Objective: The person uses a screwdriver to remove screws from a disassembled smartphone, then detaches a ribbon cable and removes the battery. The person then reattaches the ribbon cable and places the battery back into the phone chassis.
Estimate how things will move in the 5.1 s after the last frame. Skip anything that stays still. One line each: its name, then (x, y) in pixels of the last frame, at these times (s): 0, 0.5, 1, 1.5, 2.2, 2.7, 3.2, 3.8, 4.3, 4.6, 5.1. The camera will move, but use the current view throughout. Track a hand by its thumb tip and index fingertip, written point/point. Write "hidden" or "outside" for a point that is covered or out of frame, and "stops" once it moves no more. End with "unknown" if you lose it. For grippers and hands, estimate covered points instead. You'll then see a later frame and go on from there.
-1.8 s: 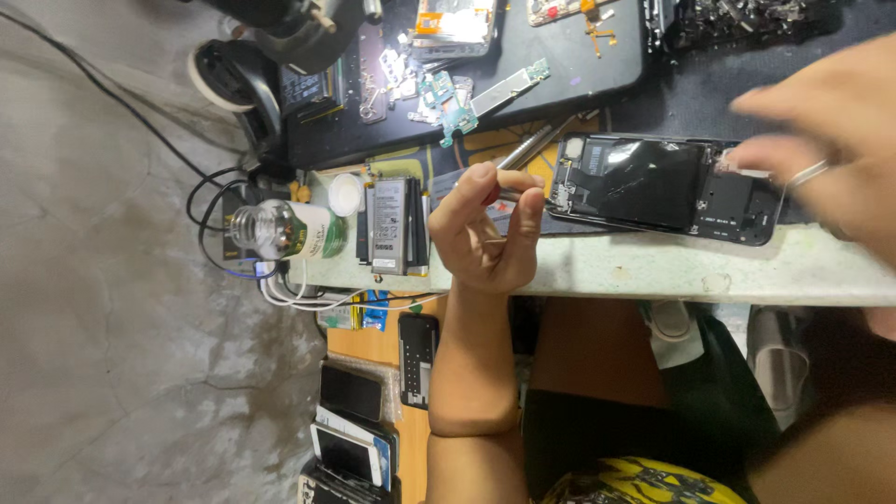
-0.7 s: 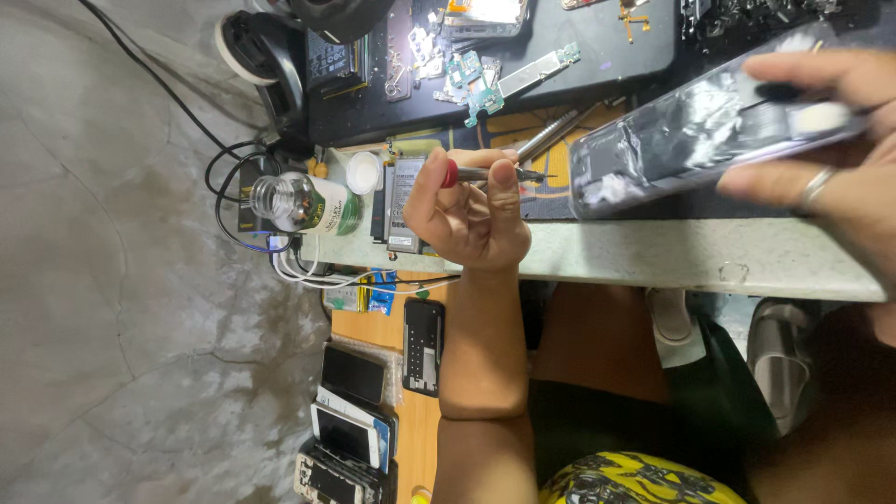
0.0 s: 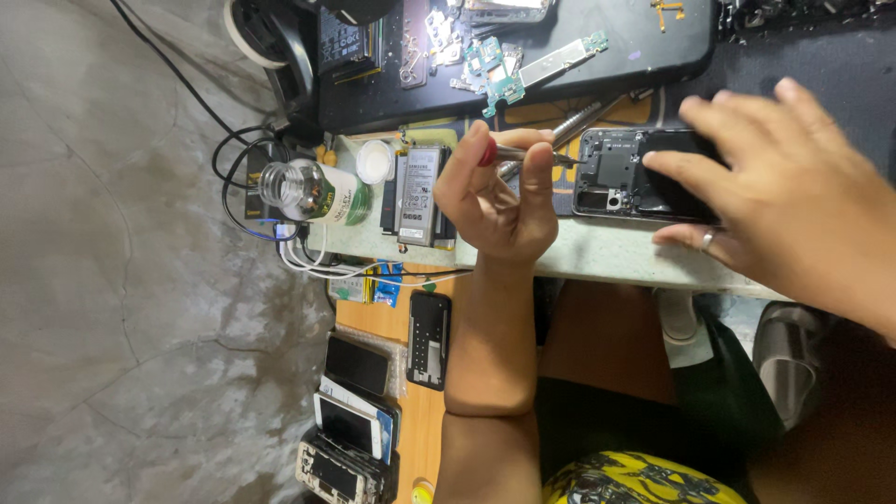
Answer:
opened smartphone chassis: (679, 175) (684, 185) (693, 185) stops
red-capped precision screwdriver: (524, 155) (559, 131) (571, 126) (572, 124) (636, 101) (606, 99) (603, 95) (596, 94) (592, 88) (561, 78) (584, 84)
left hand: (544, 151)/(480, 134) (580, 139)/(526, 105) (590, 132)/(540, 101) (594, 127)/(544, 95) (641, 104)/(663, 47) (616, 103)/(606, 56) (613, 96)/(603, 49) (619, 99)/(596, 41) (620, 103)/(582, 32) (587, 88)/(524, 26) (609, 90)/(559, 19)
right hand: (668, 242)/(662, 151) (676, 245)/(660, 170) (677, 245)/(667, 167) (679, 245)/(668, 168) (687, 244)/(672, 173) (677, 242)/(661, 168) (675, 244)/(664, 165) (675, 241)/(645, 164) (672, 239)/(645, 165) (674, 242)/(646, 163) (678, 243)/(653, 166)

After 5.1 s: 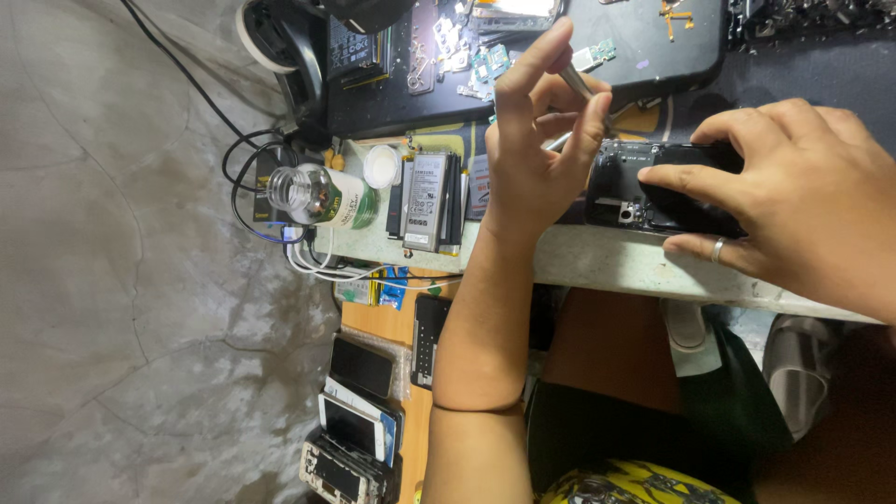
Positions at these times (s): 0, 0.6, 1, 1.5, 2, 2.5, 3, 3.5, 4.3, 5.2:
red-capped precision screwdriver: (582, 92) (557, 122) (570, 128) (560, 215) (543, 250) (553, 248) (563, 240) (523, 252) (542, 259) (556, 267)
left hand: (607, 99)/(558, 30) (577, 125)/(512, 82) (591, 134)/(550, 95) (568, 232)/(503, 223) (544, 259)/(502, 278) (562, 253)/(521, 277) (574, 256)/(531, 281) (517, 255)/(482, 276) (538, 263)/(500, 282) (555, 279)/(517, 303)
right hand: (676, 247)/(652, 171) (672, 251)/(672, 171) (680, 256)/(678, 176) (686, 246)/(681, 180) (677, 241)/(676, 182) (680, 248)/(675, 181) (678, 245)/(676, 180) (692, 202)/(681, 172) (712, 179)/(690, 165) (707, 175)/(698, 168)

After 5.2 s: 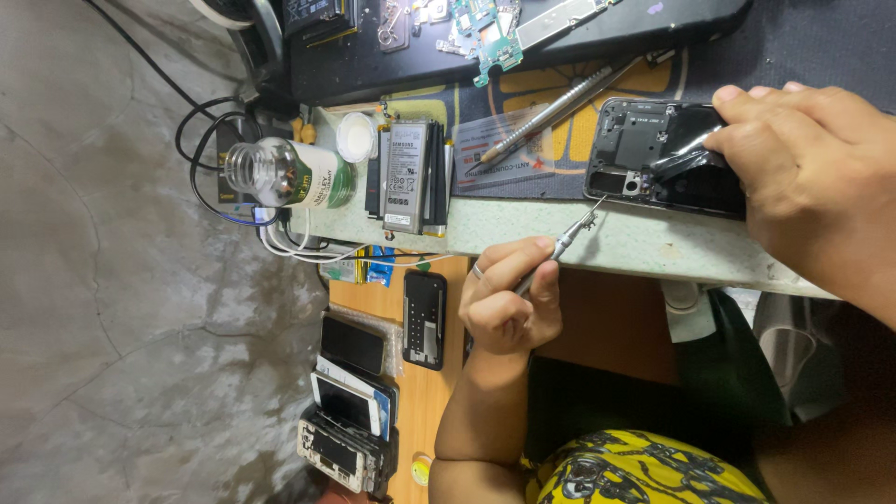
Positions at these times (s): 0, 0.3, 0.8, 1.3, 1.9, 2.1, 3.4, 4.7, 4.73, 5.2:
opened smartphone chassis: (700, 161) (702, 161) (706, 157) (709, 155) (710, 157) (713, 156) (722, 153) stops
red-capped precision screwdriver: (557, 248) (558, 248) (580, 173) (600, 134) (595, 139) (593, 150) outside (667, 6) (667, 5) (709, 15)
black motherboard cover with foil sheet: (659, 147) (662, 147) (666, 142) (668, 141) (675, 135) (676, 132) (816, 23) (791, 121) (790, 120) (791, 131)
left hand: (556, 262)/(515, 289) (548, 261)/(504, 280) (593, 206)/(604, 196) (589, 193)/(599, 179) (598, 184)/(597, 172) (609, 184)/(603, 177) (679, 20)/(671, 42) (715, 44)/(707, 46) (716, 43)/(706, 48) (744, 67)/(746, 53)
right hand: (735, 137)/(725, 130) (740, 141)/(730, 131) (734, 137)/(730, 123) (737, 130)/(728, 125) (752, 130)/(734, 128) (736, 141)/(731, 105) outside (782, 70)/(801, 28) (784, 73)/(800, 33) (780, 78)/(789, 47)

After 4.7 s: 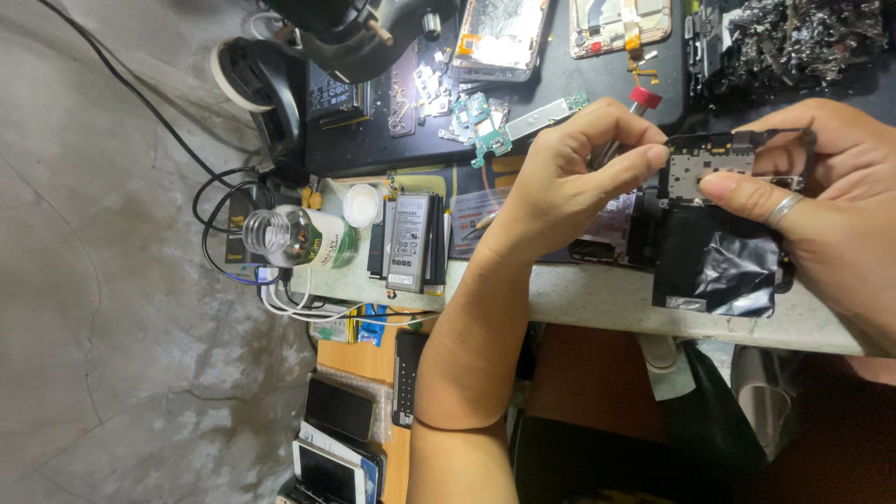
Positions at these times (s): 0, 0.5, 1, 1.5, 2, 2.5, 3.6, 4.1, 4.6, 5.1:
red-capped precision screwdriver: (623, 129) (654, 138) (655, 133) (645, 119) (582, 91) (568, 70) (520, 73) (562, 91) (606, 109) (607, 101)
black motherboard cover with foil sheet: (720, 217) (722, 224) (716, 227) (715, 226) (689, 176) (656, 113) (577, 126) (580, 110) (688, 153) (673, 182)
left hand: (661, 158)/(654, 160) (683, 175)/(684, 165) (678, 177)/(684, 168) (679, 163)/(676, 153) (622, 112)/(631, 103) (610, 128)/(601, 124) (568, 100)/(565, 123) (542, 91)/(561, 89) (643, 148)/(627, 159) (632, 138)/(618, 159)
right hand: (712, 182)/(719, 155) (711, 184)/(715, 161) (727, 168)/(719, 154) (726, 177)/(723, 152) (802, 130)/(779, 116) (792, 129)/(745, 122) (676, 188)/(661, 181) (674, 168)/(672, 144) (740, 108)/(730, 98) (708, 125)/(705, 120)

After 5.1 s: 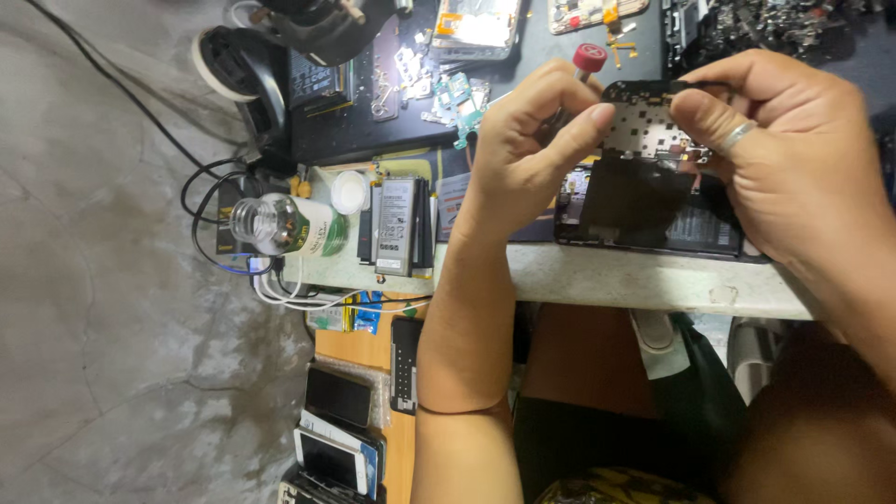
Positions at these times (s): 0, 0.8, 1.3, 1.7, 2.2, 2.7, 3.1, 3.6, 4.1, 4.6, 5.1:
opened smartphone chassis: (679, 218) (679, 218) (679, 218) (679, 218) (679, 218) (679, 218) (679, 218) (630, 232) (644, 120) (666, 143) (656, 141)
red-capped precision screwdriver: (580, 77) (562, 82) (550, 81) (383, 140) (381, 226) (442, 204) (478, 212) (483, 187) (535, 78) (569, 90) (560, 86)
black motherboard cover with foil sheet: (648, 157) (633, 156) (619, 156) (490, 165) (454, 258) (509, 245) (512, 235) (462, 213) stops
left hand: (606, 114)/(594, 136) (593, 120)/(581, 136) (571, 123)/(568, 132) (428, 164)/(424, 164) (422, 244)/(416, 250) (480, 218)/(467, 226) (520, 246)/(501, 235) (530, 210)/(515, 197) (567, 99)/(580, 102) (604, 126)/(598, 139) (595, 116)/(595, 126)
right hand: (681, 98)/(680, 93) (685, 102)/(681, 98) (704, 92)/(673, 99) (537, 241)/(541, 235) (506, 231)/(523, 226) (682, 129)/(697, 122) (634, 195)/(652, 136) (627, 228)/(654, 169) (706, 101)/(690, 79) (735, 114)/(704, 92) (705, 145)/(751, 44)

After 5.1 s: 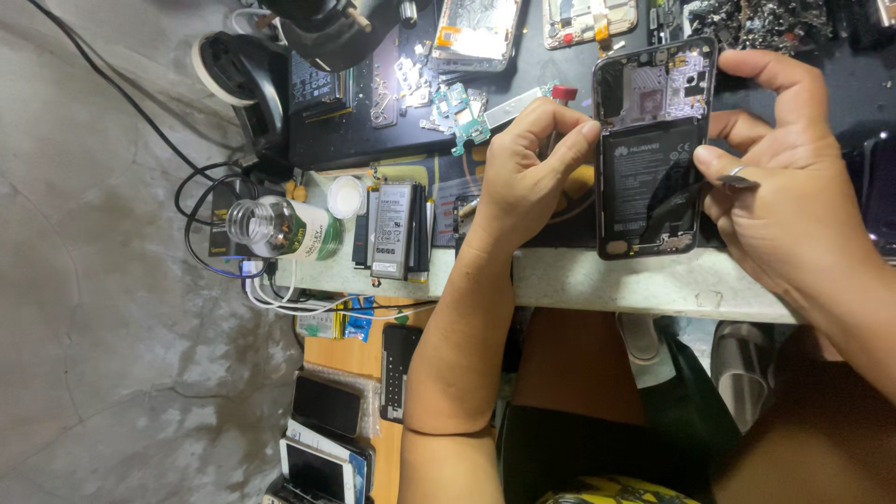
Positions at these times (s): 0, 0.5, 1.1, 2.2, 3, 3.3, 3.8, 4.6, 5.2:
opened smartphone chassis: (652, 148) (640, 163) (633, 166) (617, 173) (634, 179) (672, 161) (652, 204) (698, 142) (728, 134)
red-capped precision screwdriver: (559, 99) (557, 105) (560, 107) (547, 104) (556, 107) (575, 118) (591, 130) (524, 126) (515, 125)
left hand: (592, 128)/(591, 138) (592, 134)/(588, 140) (594, 134)/(592, 141) (582, 132)/(580, 138) (594, 138)/(590, 138) (610, 157)/(609, 155) (623, 185)/(607, 174) (590, 168)/(575, 145) (579, 165)/(569, 142)
right hand: (696, 157)/(737, 64) (687, 159)/(685, 104) (686, 157)/(661, 131) (650, 250)/(695, 78) (689, 177)/(760, 47) (728, 161)/(786, 47) (695, 230)/(718, 94) (770, 146)/(793, 108) (777, 182)/(813, 128)

